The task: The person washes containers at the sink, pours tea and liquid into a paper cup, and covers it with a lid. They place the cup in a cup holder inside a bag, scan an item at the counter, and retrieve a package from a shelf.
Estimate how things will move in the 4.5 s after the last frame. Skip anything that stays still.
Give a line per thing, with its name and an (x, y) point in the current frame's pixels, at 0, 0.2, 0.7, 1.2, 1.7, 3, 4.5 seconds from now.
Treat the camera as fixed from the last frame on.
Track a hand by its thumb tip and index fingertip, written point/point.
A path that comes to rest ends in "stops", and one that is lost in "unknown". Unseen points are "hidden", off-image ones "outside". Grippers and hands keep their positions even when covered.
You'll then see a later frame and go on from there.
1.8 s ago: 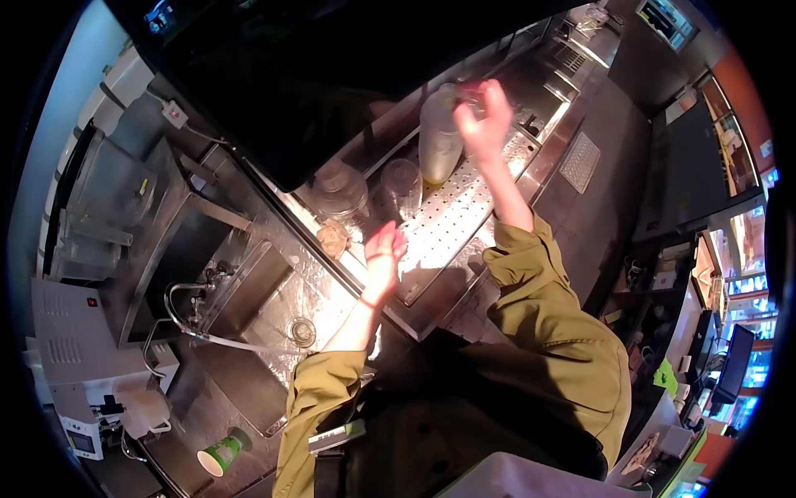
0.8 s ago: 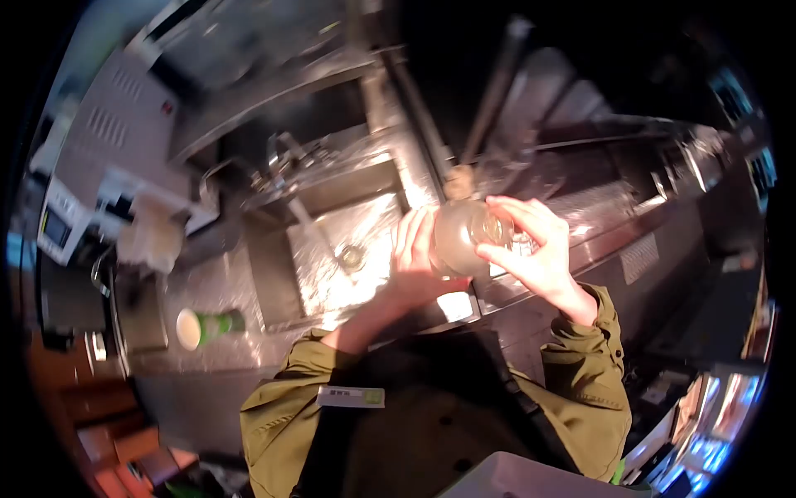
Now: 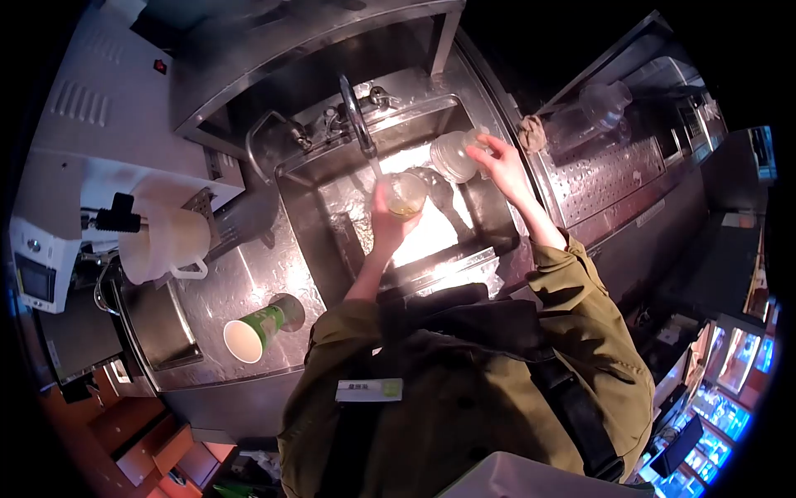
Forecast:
clear shaker cup: (402, 199) (373, 211) (342, 246) (327, 257) (383, 231) (359, 218) (662, 192)
clear domed shaker lid: (458, 154) (447, 163) (406, 197) (394, 221) (417, 165) (413, 167) (712, 190)
left hand: (422, 215)/(378, 178) (370, 208)/(327, 194) (331, 228)/(357, 224) (326, 231)/(340, 228) (396, 215)/(359, 189) (376, 237)/(332, 204) (635, 198)/(630, 185)
right hand: (471, 152)/(475, 140) (465, 155)/(462, 157) (426, 185)/(413, 194) (400, 209)/(382, 215) (420, 162)/(426, 138) (411, 167)/(420, 158) (693, 187)/(699, 175)

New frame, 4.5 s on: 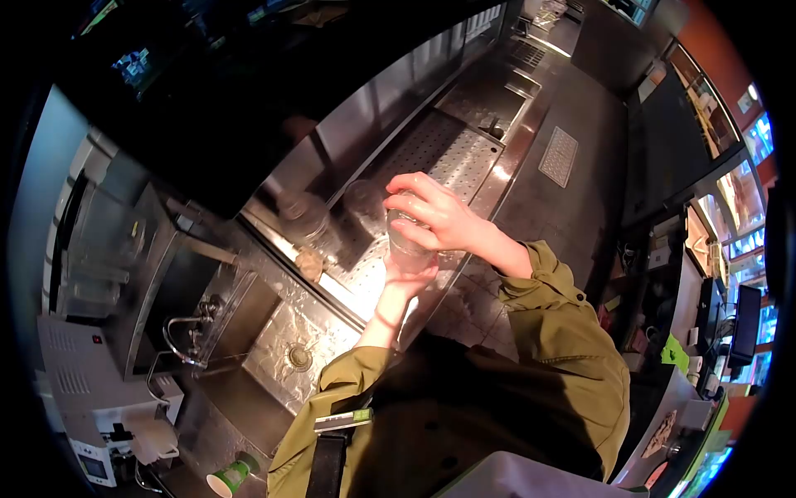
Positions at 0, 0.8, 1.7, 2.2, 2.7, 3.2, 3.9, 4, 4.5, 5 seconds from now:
clear shaker cup: (409, 239) (400, 174) (364, 176) (364, 176) (364, 176) (364, 176) (364, 176) (364, 176) (364, 176) hidden
clear domed shaker lid: (408, 209) (386, 151) (359, 152) (359, 152) (359, 152) (359, 152) (359, 152) (359, 152) (359, 152) hidden
tan wiping cloth: (310, 263) (310, 263) (333, 301) (360, 294) (477, 154) (418, 164) (408, 250) (365, 290) (285, 285) (267, 277)
left hand: (420, 249)/(420, 232) (409, 227)/(423, 235) (339, 293)/(329, 289) (368, 291)/(357, 293) (475, 181)/(462, 185) (476, 277)/(471, 276) (449, 377)/(440, 376) (435, 407)/(427, 406) (347, 478)/(343, 473) (268, 486)/(269, 484)
right hand: (400, 223)/(391, 202) (390, 189)/(405, 141) (441, 106)/(432, 96) (479, 121)/(482, 120) (491, 138)/(487, 132) (420, 168)/(410, 164) (411, 264)/(397, 251) (372, 302)/(357, 291) (275, 301)/(275, 271) (213, 323)/(202, 308)

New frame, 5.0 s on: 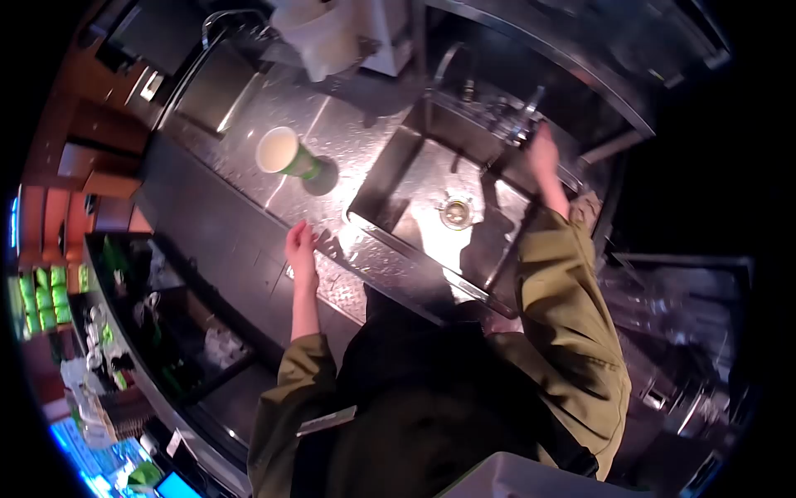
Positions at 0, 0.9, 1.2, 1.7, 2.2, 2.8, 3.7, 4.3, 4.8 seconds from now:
green paper cup: (286, 154) (278, 151) (262, 130) (283, 125) (294, 96) (343, 107) (348, 122) (349, 121) (363, 123)
translucent plastic pitcher: (318, 34) (318, 34) (318, 34) (347, 37) (388, 74) (387, 113) (380, 99) (378, 96) (373, 87)
left hand: (307, 228)/(305, 223) (299, 160)/(250, 150) (275, 136)/(242, 127) (254, 106)/(265, 111) (299, 102)/(278, 81) (339, 128)/(324, 83) (349, 143)/(333, 101) (350, 142)/(334, 98) (361, 148)/(344, 101)
right hand: (525, 138)/(538, 122) (518, 142)/(514, 144) (392, 166)/(411, 171) (351, 57)/(345, 66) (407, 90)/(402, 104) (414, 112)/(430, 120) (382, 90)/(406, 93) (379, 93)/(392, 92) (362, 98)/(367, 93)

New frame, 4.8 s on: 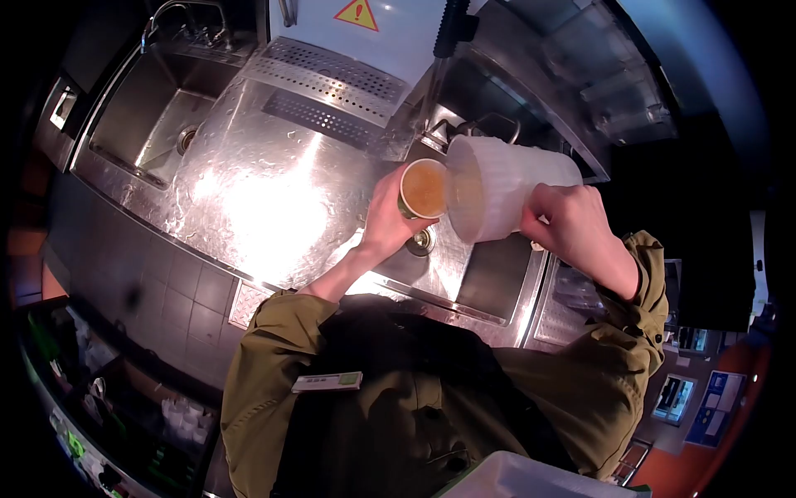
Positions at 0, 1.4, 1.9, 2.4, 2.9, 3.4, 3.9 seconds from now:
green paper cup: (424, 190) (295, 208) stops
translucent plastic pitcher: (507, 187) (486, 209) (489, 218) (500, 213) (507, 227) (489, 220) (455, 223)
left hand: (434, 221)/(410, 166) (439, 253)/(431, 235) (482, 240)/(474, 223) (391, 273)/(376, 264) (391, 269)/(378, 260) (466, 226)/(460, 216) (441, 230)/(432, 221)
right hand: (531, 214)/(541, 213) (476, 243)/(468, 244) (508, 182)/(514, 182) (504, 201)/(500, 189) (495, 201)/(490, 190) (523, 183)/(525, 173) (518, 188)/(526, 174)

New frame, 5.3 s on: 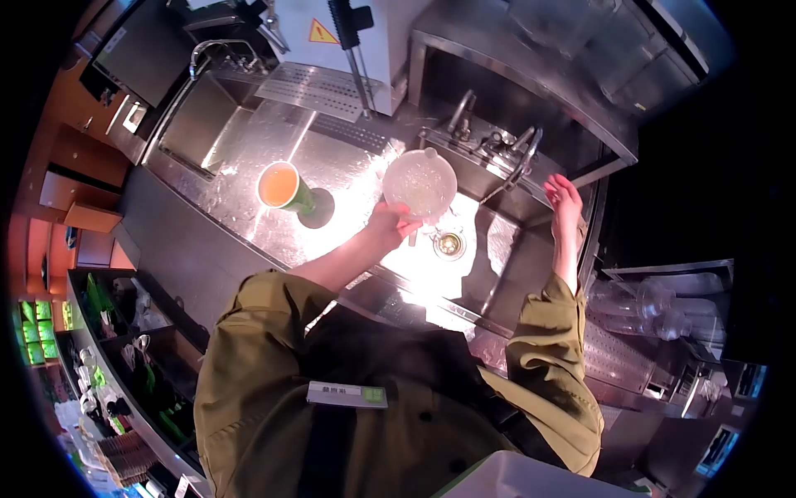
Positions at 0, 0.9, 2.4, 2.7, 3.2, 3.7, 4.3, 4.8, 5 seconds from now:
green paper cup: (285, 188) (285, 188) (155, 371) (152, 441) (184, 493) outside stops
translucent plastic pitcher: (419, 187) (319, 100) hidden hidden hidden hidden hidden hidden hidden
black barcode scanner: hidden hidden hidden (113, 463) (114, 420) (126, 440) (181, 474) (185, 467) (179, 461)
left hand: (407, 207)/(403, 198) (298, 67)/(303, 70) (158, 390)/(142, 385) (151, 451)/(145, 459) (174, 487)/outside (180, 496)/outside outside outside outside
right hand: (558, 187)/(555, 175) outside (173, 384)/(160, 372) (160, 435)/(139, 428) (118, 403)/(104, 406) (128, 437)/(119, 434) (176, 480)/(174, 475) (180, 483)/(176, 475) (172, 481)/(167, 470)

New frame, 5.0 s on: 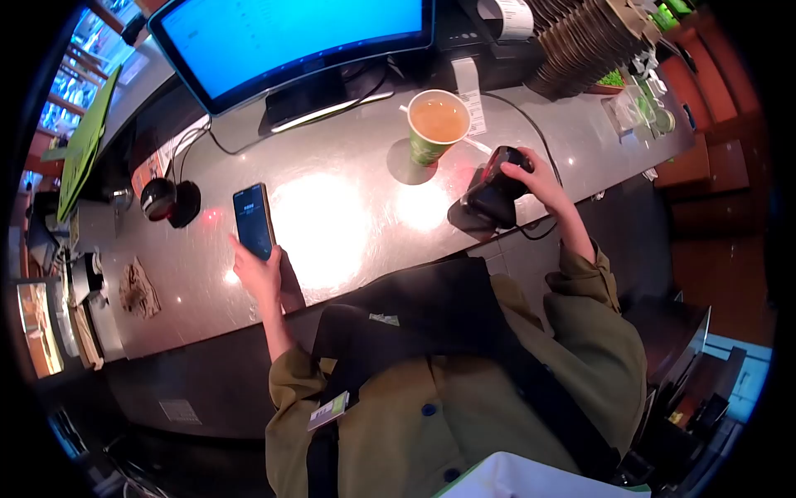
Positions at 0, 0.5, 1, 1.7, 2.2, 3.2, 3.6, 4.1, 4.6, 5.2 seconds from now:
black barcode scanner: (500, 184) (530, 148) (536, 144) stops
smartphone: (254, 223) (326, 205) (434, 216) (413, 338) (389, 451) outside (458, 432) (365, 317) (344, 297) (335, 419)
steel refrigerator door: hidden hidden hidden hidden (407, 284) (497, 296) (506, 295) (479, 285) stops
left hand: (274, 248)/(229, 238) (384, 295)/(292, 216) (346, 244)/(438, 225) (502, 371)/(541, 245) outside/(329, 483) outside (450, 477)/(454, 460) (347, 344)/(349, 322) (325, 321)/(329, 305) (357, 447)/(320, 442)
right hand: (506, 167)/(517, 150) (535, 165)/(572, 123) (561, 136)/(449, 99) (487, 255)/(488, 267) (402, 240)/(392, 243) (493, 306)/(519, 296) (505, 307)/(522, 298) (413, 265)/(416, 261) (412, 247)/(415, 245) (422, 295)/(421, 290)

